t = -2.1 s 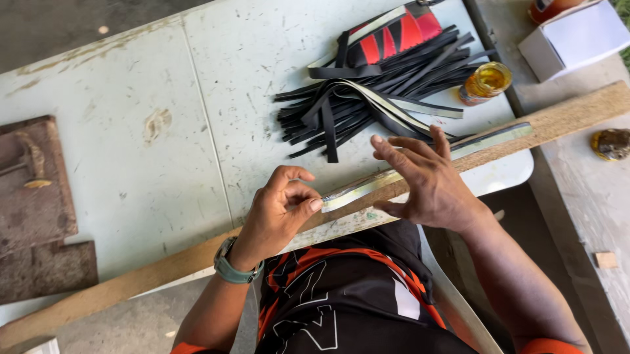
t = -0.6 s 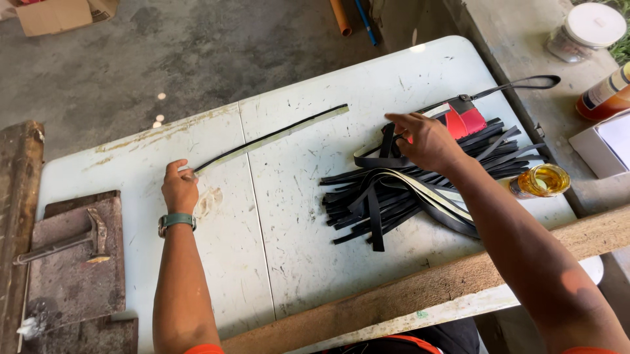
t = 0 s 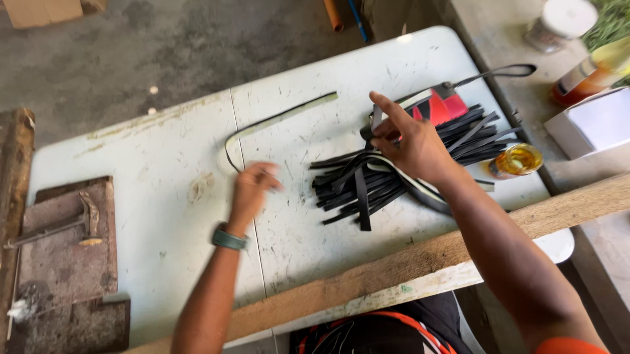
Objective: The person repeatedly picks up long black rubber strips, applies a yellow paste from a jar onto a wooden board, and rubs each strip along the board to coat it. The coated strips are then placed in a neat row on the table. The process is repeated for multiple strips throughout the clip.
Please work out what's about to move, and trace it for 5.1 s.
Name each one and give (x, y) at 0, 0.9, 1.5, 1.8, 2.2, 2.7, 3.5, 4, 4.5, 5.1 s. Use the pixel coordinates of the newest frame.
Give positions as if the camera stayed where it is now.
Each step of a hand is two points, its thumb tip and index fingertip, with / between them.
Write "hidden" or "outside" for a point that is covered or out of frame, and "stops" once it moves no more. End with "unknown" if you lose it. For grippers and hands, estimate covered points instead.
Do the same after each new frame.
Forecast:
black and cream rubber strip: (375, 126) (431, 237) (517, 227) (510, 236) (510, 254) (508, 250) (461, 237) (458, 236) (458, 247) (449, 240)
small glass jar of yellow paste: (515, 161) (515, 161) (515, 161) (515, 161) (515, 161) (515, 161) (515, 161) (541, 181) (516, 201) (473, 230)
left hand: (271, 170)/(278, 167) (464, 233)/(460, 212) (474, 246)/(476, 232) (494, 241)/(492, 233) (492, 263)/(495, 253) (489, 242)/(488, 244) (407, 256)/(403, 251) (411, 250)/(403, 265) (414, 254)/(405, 265) (407, 252)/(400, 265)
right hand: (376, 145)/(377, 93) (500, 231)/(530, 166) (527, 222)/(555, 161) (554, 247)/(580, 169) (533, 247)/(554, 174) (531, 248)/(549, 179) (585, 183)/outside (538, 223)/(624, 144) (505, 215)/(565, 175) (469, 246)/(503, 206)

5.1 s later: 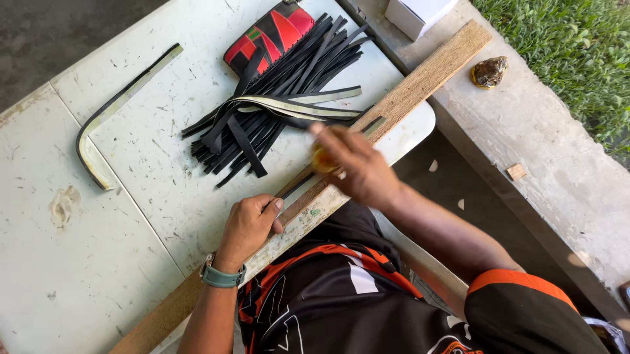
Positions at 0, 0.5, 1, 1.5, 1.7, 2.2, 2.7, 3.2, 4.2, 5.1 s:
black and cream rubber strip: (313, 174) (327, 167) (319, 185) (350, 148) (343, 149) (337, 152) (329, 160) (338, 154) (342, 148) (337, 149)
small glass jar of yellow paste: (330, 156) (362, 64) (353, 67) stops
left hand: (280, 200)/(281, 214) (281, 203)/(283, 213) (301, 191)/(300, 187) (281, 209)/(282, 206) (280, 209)/(279, 204) (273, 215)/(275, 213) (265, 220)/(266, 217) (265, 223)/(265, 217) (264, 228)/(264, 222) (263, 229)/(264, 225)
right hand: (325, 173)/(322, 126) (350, 80)/(373, 13) (337, 182)/(305, 137) (431, 85)/(424, 45) (415, 85)/(414, 47) (396, 86)/(374, 58) (383, 84)/(355, 79) (441, 84)/(426, 47) (433, 113)/(414, 70) (409, 140)/(381, 115)

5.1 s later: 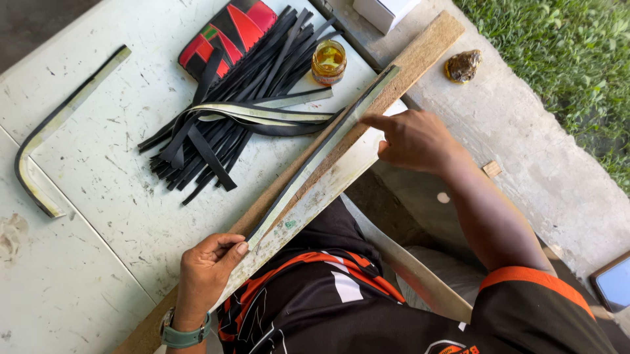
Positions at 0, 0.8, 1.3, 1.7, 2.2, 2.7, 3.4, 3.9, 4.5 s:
right hand: (392, 145)/(364, 119) (374, 76)/(337, 66) (418, 157)/(378, 96) (403, 143)/(377, 91) (379, 165)/(349, 116) (352, 193)/(316, 155) (383, 150)/(358, 116) (415, 93)/(387, 83) (365, 70)/(329, 67)

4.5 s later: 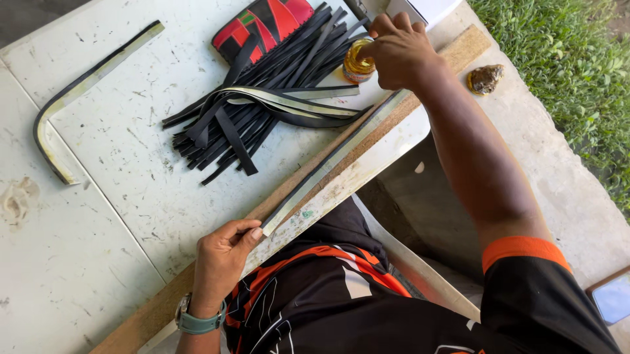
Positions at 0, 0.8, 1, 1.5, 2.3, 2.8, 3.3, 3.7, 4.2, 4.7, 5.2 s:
left hand: (260, 231)/(260, 223) (253, 226)/(247, 214) (255, 228)/(246, 217) (255, 232)/(246, 221) (245, 232)/(237, 226) (264, 236)/(242, 218) (264, 237)/(244, 219) (262, 234)/(239, 219) (262, 232)/(237, 214) (261, 236)/(230, 215) (263, 233)/(248, 226)
right hand: (393, 67)/(357, 61) (388, 206)/(346, 147) (377, 201)/(340, 145) (346, 220)/(303, 171) (298, 261)/(264, 226) (312, 231)/(280, 204) (372, 168)/(356, 140) (377, 77)/(373, 61) (367, 70)/(364, 56) (296, 227)/(262, 219) (350, 164)/(326, 153)

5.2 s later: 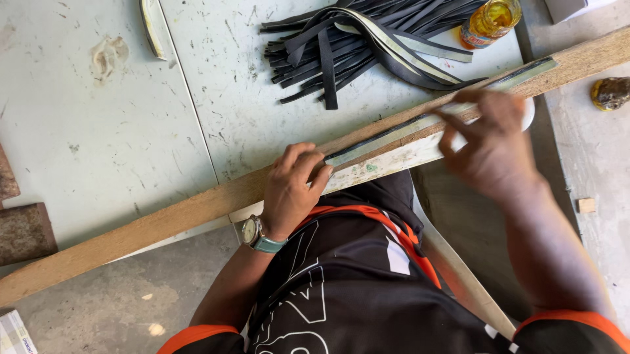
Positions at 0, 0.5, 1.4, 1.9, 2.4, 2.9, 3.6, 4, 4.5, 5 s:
black and cream rubber strip: (433, 116) (438, 111) (436, 104) (438, 107) (439, 109) (430, 111) (430, 112) (425, 113) (314, 26) (227, 40)
left hand: (334, 170)/(321, 158) (327, 162)/(321, 154) (320, 155)/(312, 136) (322, 159)/(310, 134) (322, 165)/(311, 132) (329, 160)/(324, 150) (326, 161)/(319, 150) (323, 159)/(311, 143) (193, 118)/(171, 102) (135, 126)/(141, 114)
right hand: (451, 129)/(432, 109) (525, 41)/(494, 21) (468, 181)/(437, 102) (395, 184)/(356, 126) (371, 198)/(331, 154) (425, 155)/(411, 112) (513, 116)/(510, 80) (554, 103)/(549, 66) outside outside

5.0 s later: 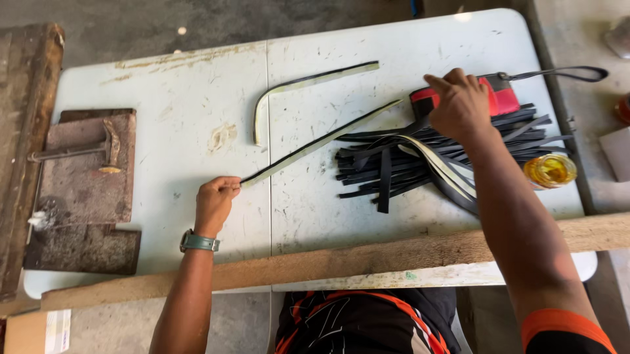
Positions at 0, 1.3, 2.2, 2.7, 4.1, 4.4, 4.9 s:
black and cream rubber strip: (320, 143) (322, 141) (315, 99) (308, 83) (362, 91) stops
black and cream rubber strip: hidden hidden hidden hidden (438, 131) (433, 132) (507, 143)
left hand: (233, 186)/(240, 178) (199, 117)/(193, 105) (278, 144)/(266, 127) (272, 125)/(258, 107) (412, 124)/(408, 111) (460, 91)/(455, 91) (513, 39)/(519, 10)
right hand: (446, 108)/(428, 75) (421, 111)/(409, 73) (382, 115)/(367, 73) (369, 113)/(356, 69) (489, 138)/(517, 88) (531, 174)/(584, 126) (518, 170)/(552, 84)

